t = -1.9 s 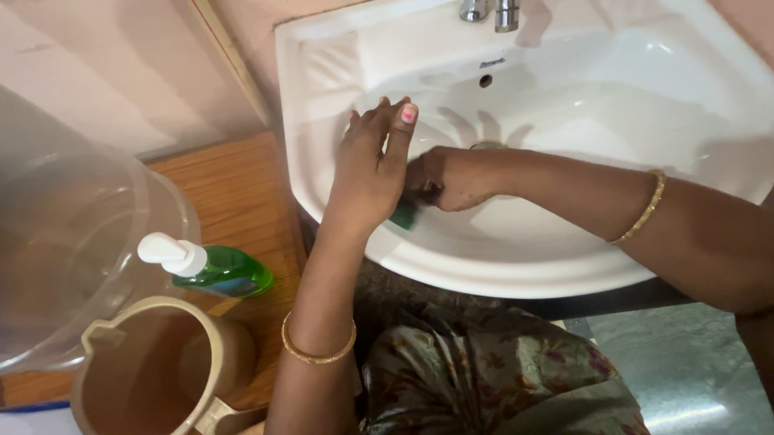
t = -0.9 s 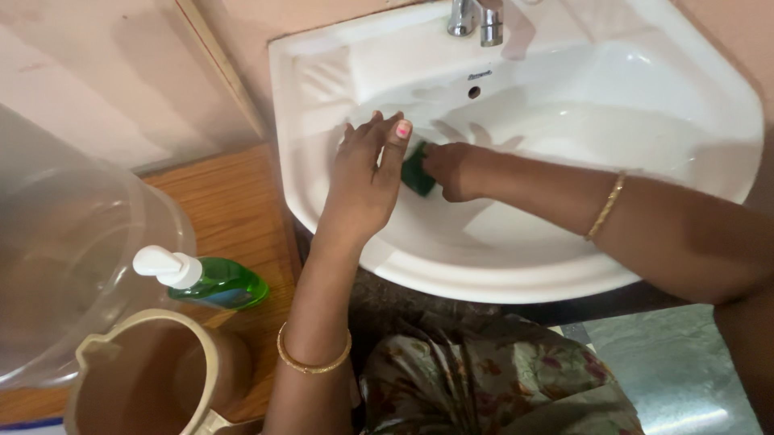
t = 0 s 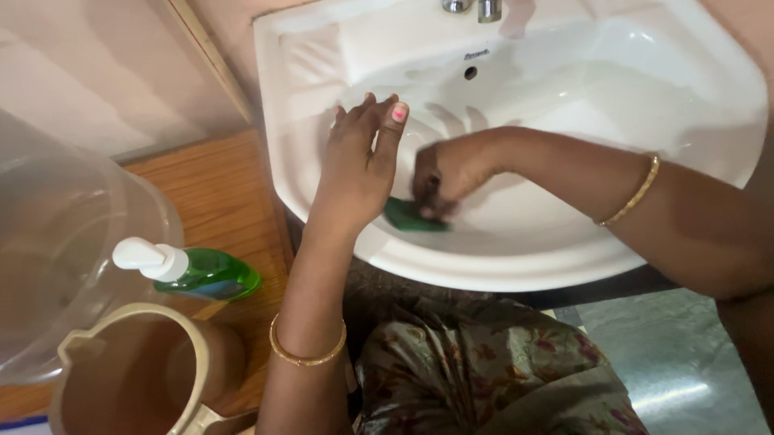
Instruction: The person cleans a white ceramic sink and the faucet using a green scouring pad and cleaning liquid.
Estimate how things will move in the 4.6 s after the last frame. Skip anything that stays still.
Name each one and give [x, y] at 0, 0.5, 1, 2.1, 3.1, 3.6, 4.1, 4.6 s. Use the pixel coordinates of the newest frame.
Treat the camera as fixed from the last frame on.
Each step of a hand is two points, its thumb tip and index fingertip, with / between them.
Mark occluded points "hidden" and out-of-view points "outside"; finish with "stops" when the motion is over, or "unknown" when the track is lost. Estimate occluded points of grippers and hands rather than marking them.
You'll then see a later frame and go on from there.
green scouring pad: [415, 215] [415, 177] [473, 226] [585, 210] [545, 198] [524, 180] [513, 121] [500, 50]
left hand: [398, 109]/[397, 102] [401, 111]/[400, 103] [405, 116]/[399, 109] [413, 127]/[405, 116] [418, 136]/[408, 125] [419, 136]/[407, 121] [424, 142]/[409, 124] [433, 148]/[418, 127]
right hand: [438, 211]/[434, 205] [439, 193]/[437, 187] [484, 224]/[489, 217] [595, 204]/[600, 200] [566, 199]/[542, 196] [556, 191]/[523, 174] [537, 115]/[526, 110] [513, 69]/[508, 59]

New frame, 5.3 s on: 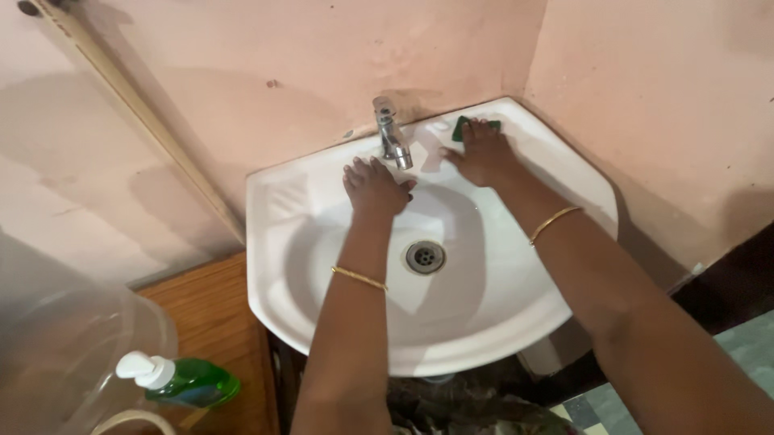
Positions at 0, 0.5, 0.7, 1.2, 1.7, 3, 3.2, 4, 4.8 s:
green scouring pad: [474, 128] [495, 116] [441, 127] [470, 117] [446, 131] [444, 144] [495, 127] [487, 126] [527, 147]
left hand: [414, 180]/[373, 159] [424, 188]/[386, 153] [425, 190]/[391, 155] [423, 196]/[401, 158] [421, 197]/[401, 159] [452, 216]/[432, 162] [450, 215]/[430, 165] stops
right hand: [444, 152]/[467, 121] [457, 130]/[484, 102] [430, 156]/[434, 123] [459, 135]/[471, 107] [436, 151]/[441, 124] [439, 169]/[443, 141] [466, 146]/[482, 121] [444, 148]/[477, 119] [451, 158]/[492, 158]

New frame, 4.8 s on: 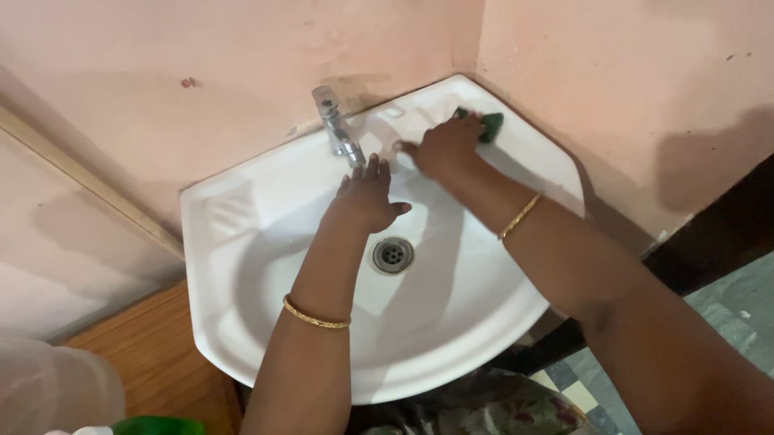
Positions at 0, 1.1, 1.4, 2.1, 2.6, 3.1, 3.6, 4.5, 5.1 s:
green scouring pad: [480, 124] [429, 108] [407, 115] [365, 153] [333, 155] [275, 162] [261, 165] [223, 177] [228, 177]
left hand: [407, 207]/[382, 158] [367, 194]/[326, 151] [367, 194]/[326, 151] [367, 191]/[331, 149] [392, 190]/[360, 147] [311, 174]/[287, 170] [322, 170]/[278, 156] [289, 166]/[235, 170] [297, 174]/[235, 167]
right hand: [401, 144]/[445, 139] [392, 139]/[408, 105] [387, 148]/[397, 119] [380, 181]/[372, 169] [382, 164]/[367, 159] [383, 160]/[375, 149] stops

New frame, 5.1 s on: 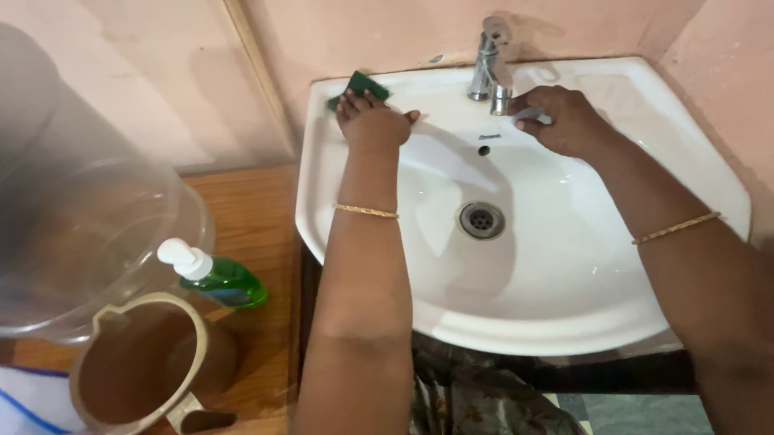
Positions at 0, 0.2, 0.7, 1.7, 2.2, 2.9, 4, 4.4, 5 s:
green scouring pad: [359, 92] [447, 104] [435, 93] [343, 111] [340, 162] [335, 175] [372, 88] [429, 98] [420, 94]
left hand: [423, 111]/[367, 85] [480, 135]/[446, 96] [470, 135]/[435, 84] [396, 158]/[346, 107] [389, 216]/[341, 156] [393, 227]/[332, 177] [429, 117]/[366, 91] [462, 128]/[417, 93] [469, 137]/[420, 92]
right hand: [517, 125]/[513, 112] [515, 126]/[509, 113] [518, 127]/[513, 112] [580, 125]/[584, 104] [582, 160]/[596, 114] [585, 156]/[595, 114] [585, 146]/[597, 108] stops

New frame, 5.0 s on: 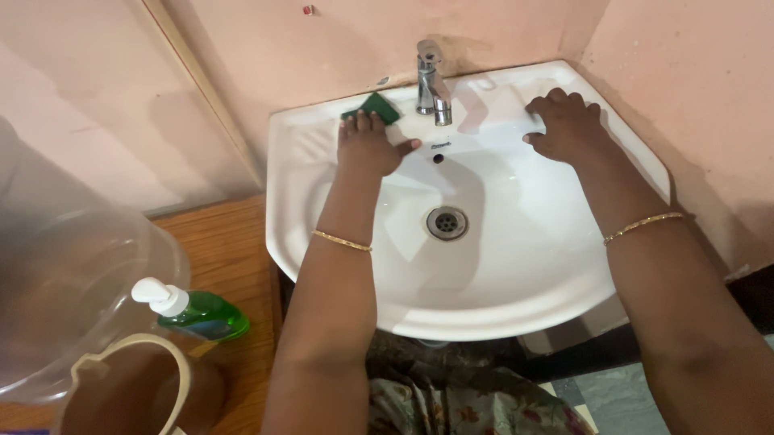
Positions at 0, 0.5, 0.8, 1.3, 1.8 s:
green scouring pad: [373, 111] [363, 127] [366, 132] hidden hidden
left hand: [422, 145]/[374, 109] [366, 137]/[354, 131] [356, 150]/[353, 127] [379, 144]/[382, 138] [350, 141]/[344, 135]

